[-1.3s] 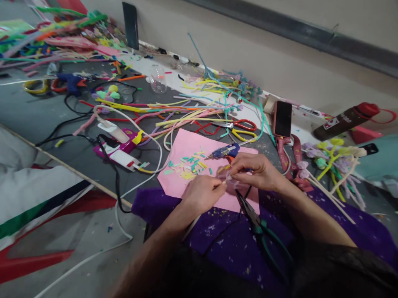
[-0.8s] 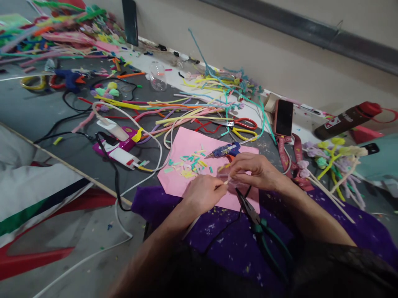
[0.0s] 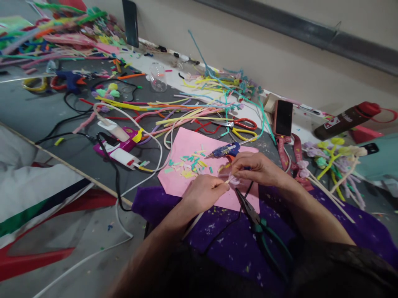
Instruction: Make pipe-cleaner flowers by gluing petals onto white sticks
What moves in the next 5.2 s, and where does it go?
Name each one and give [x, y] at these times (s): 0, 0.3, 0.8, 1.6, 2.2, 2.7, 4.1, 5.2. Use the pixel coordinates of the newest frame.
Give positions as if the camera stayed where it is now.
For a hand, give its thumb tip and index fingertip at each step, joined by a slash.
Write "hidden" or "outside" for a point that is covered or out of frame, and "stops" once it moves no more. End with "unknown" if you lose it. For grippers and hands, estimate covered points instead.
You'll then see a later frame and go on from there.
pale pink pipe-cleaner flower with white stem: [231, 180] [232, 181] [230, 174] [210, 157] [220, 160] [216, 163] [223, 163] [222, 165]
left hand: [226, 186]/[214, 197] [227, 186]/[216, 199] [228, 181]/[219, 196] [217, 165]/[222, 162] [218, 168]/[219, 162] [218, 168]/[218, 163] [222, 173]/[222, 168] [222, 171]/[221, 170]
right hand: [236, 175]/[234, 178] [236, 176]/[235, 178] [246, 165]/[235, 161] [222, 180]/[215, 180] [221, 180]/[222, 183] [218, 184]/[219, 187] [224, 175]/[223, 180] [225, 176]/[224, 182]

